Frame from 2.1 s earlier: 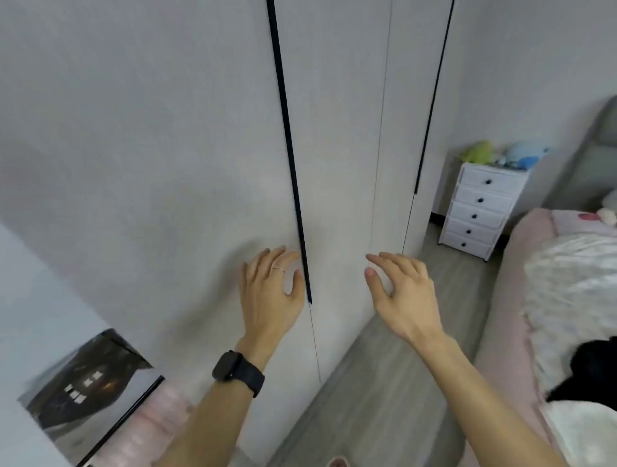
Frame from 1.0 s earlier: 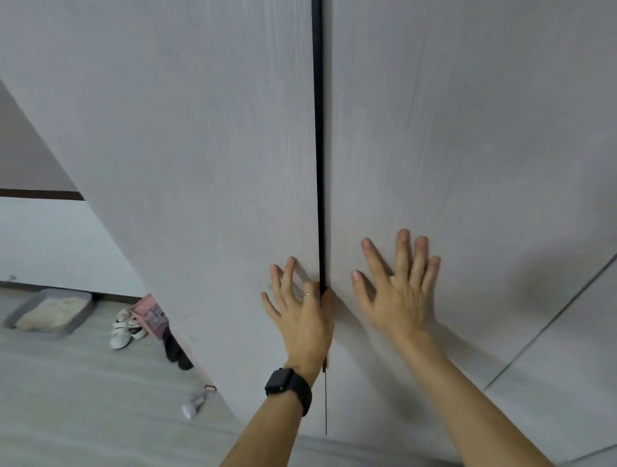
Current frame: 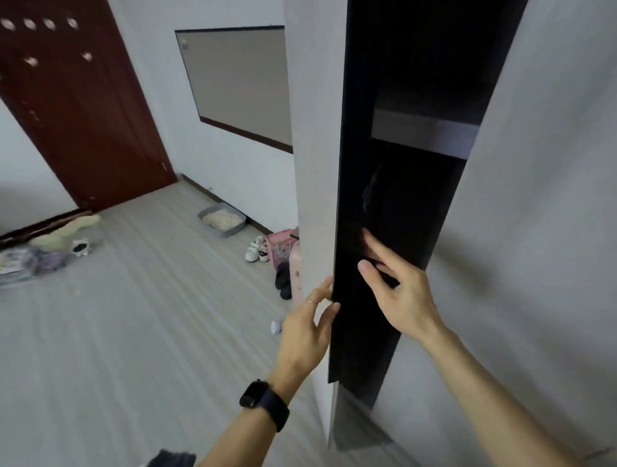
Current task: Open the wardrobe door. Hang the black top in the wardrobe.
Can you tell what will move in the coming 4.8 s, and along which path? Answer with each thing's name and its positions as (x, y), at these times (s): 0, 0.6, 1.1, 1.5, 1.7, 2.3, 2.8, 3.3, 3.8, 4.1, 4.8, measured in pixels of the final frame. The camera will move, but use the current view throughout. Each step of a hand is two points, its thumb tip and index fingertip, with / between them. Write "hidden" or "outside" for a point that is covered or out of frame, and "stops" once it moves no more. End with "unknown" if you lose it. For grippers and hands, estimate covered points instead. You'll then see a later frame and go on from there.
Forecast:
wardrobe door with long black handle: (316, 183) (247, 153) (210, 131) (185, 177) stops
plain wardrobe door without handle: (530, 250) (530, 250) (530, 250) (530, 250) (530, 250) outside (490, 233) (539, 361) outside outside outside
left hand: (339, 303)/(341, 292) (227, 304)/(194, 261) (179, 290)/(145, 247) (315, 317)/(323, 290) (397, 280)/(401, 254) (446, 219)/(448, 207) (421, 282)/(430, 271) (449, 407)/(475, 376) outside outside outside
right hand: (361, 265)/(362, 234) (229, 269)/(216, 232) (220, 270)/(199, 234) (409, 328)/(410, 300) (495, 312)/(509, 284) (520, 257)/(574, 222) (415, 337)/(477, 327) (413, 430)/(472, 442) outside outside outside

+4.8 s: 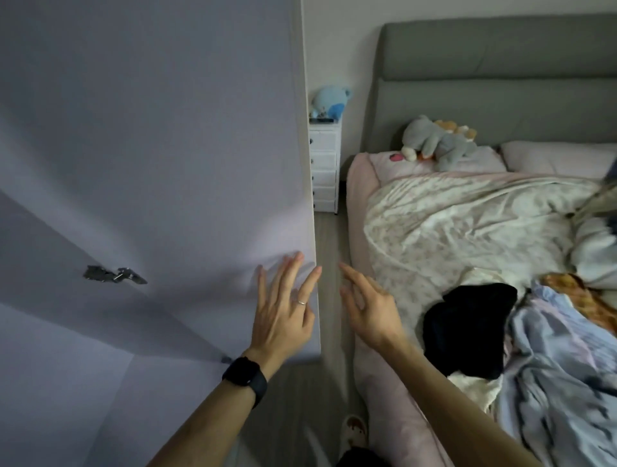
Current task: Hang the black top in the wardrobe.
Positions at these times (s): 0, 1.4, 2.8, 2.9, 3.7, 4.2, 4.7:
plain wardrobe door without handle: (193, 164) (154, 320) stops
black top: (469, 329) (474, 323) (271, 390) (238, 394) outside outside outside
left hand: (301, 301)/(314, 263) (488, 353)/(478, 348) (280, 347)/(280, 359) (232, 356)/(235, 369) outside outside outside
right hand: (345, 290)/(344, 265) (484, 370)/(490, 369) (281, 363)/(287, 343) (256, 361)/(259, 348) outside outside outside

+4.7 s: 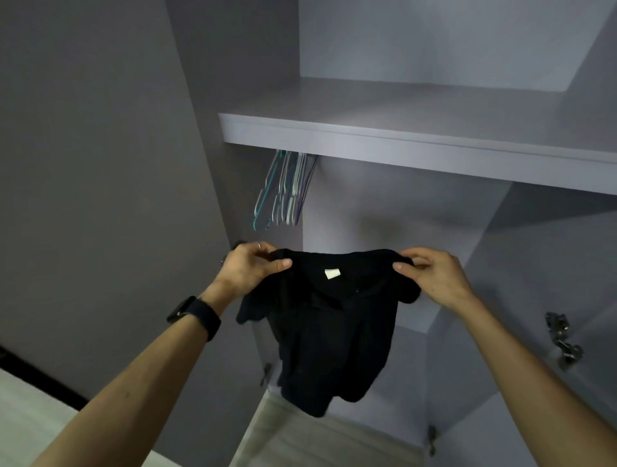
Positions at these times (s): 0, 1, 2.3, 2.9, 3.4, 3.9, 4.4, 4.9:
black top: (330, 323) (308, 311) (224, 291) (226, 288) (310, 370) (305, 386) (320, 367) (325, 371)
purple wire hanger: (307, 188) (307, 188) (311, 177) (344, 199) (337, 300) (343, 322) (374, 327) (374, 326)
left hand: (291, 262)/(280, 261) (306, 253)/(304, 244) (209, 228)/(203, 216) (220, 233)/(215, 225) (310, 326)/(316, 294) (311, 333)/(316, 318) (316, 330)/(321, 299) (312, 320)/(304, 319)
right hand: (393, 265)/(396, 256) (319, 257)/(317, 249) (318, 182)/(321, 193) (365, 226)/(364, 239) (396, 346)/(400, 377) (385, 360)/(373, 359) (378, 294)/(373, 306) (356, 319)/(356, 322)

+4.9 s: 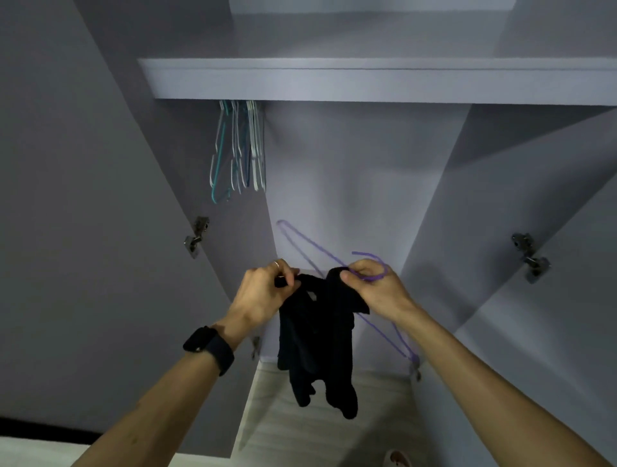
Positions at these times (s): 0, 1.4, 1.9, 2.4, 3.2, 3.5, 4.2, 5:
black top: (320, 332) (314, 259) (343, 248) (330, 234) (352, 259) (334, 261) (317, 281) (333, 272)
purple wire hanger: (362, 277) (414, 139) (372, 192) (367, 182) (356, 162) (352, 173) (303, 196) (348, 204)
left hand: (296, 285)/(289, 285) (347, 198)/(343, 198) (284, 169)/(285, 169) (260, 159)/(263, 156) (327, 181)/(325, 155) (317, 173)/(318, 173) (312, 186)/(312, 193) (344, 200)/(345, 204)
right hand: (342, 274)/(342, 277) (438, 163)/(438, 164) (397, 168)/(397, 195) (401, 174)/(407, 191) (334, 129)/(366, 164) (392, 138)/(368, 156) (391, 210)/(390, 191) (384, 240)/(385, 240)

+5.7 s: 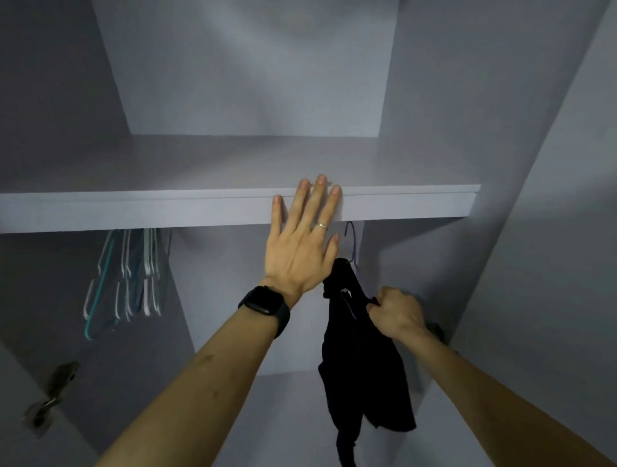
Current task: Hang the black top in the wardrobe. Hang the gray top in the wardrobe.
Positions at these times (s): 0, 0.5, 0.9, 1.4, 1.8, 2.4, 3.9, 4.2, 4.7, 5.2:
black top: (362, 361) (379, 294) (390, 284) (383, 296) (372, 271) (379, 275) stops
purple wire hanger: (353, 262) (388, 258) (394, 237) (387, 251) (381, 249) stops
left hand: (332, 236)/(329, 189) (331, 219)/(330, 185) (328, 219)/(333, 189) (330, 221)/(334, 190) (322, 222)/(331, 182) (387, 434)/(404, 402) unknown
right hand: (372, 302)/(381, 309) (393, 263)/(396, 272) (404, 242)/(413, 243) (409, 265)/(408, 255) (367, 271)/(365, 260) outside/(454, 451) unknown

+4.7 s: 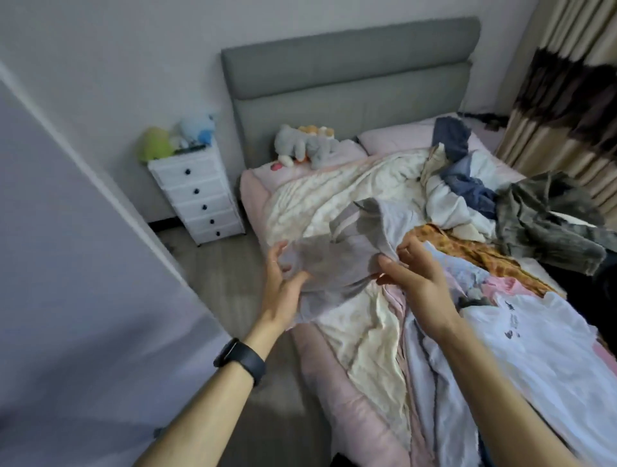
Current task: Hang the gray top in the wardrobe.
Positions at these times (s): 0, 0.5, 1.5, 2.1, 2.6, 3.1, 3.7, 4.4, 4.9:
gray top with duck print: (342, 258) (292, 455) outside outside outside outside outside outside outside
left hand: (308, 271)/(290, 241) (258, 421)/(243, 440) (40, 450)/(44, 444) outside unknown
right hand: (376, 262)/(386, 263) (299, 374)/(312, 375) (179, 420)/(178, 406) outside/(38, 456) outside outside outside outside outside

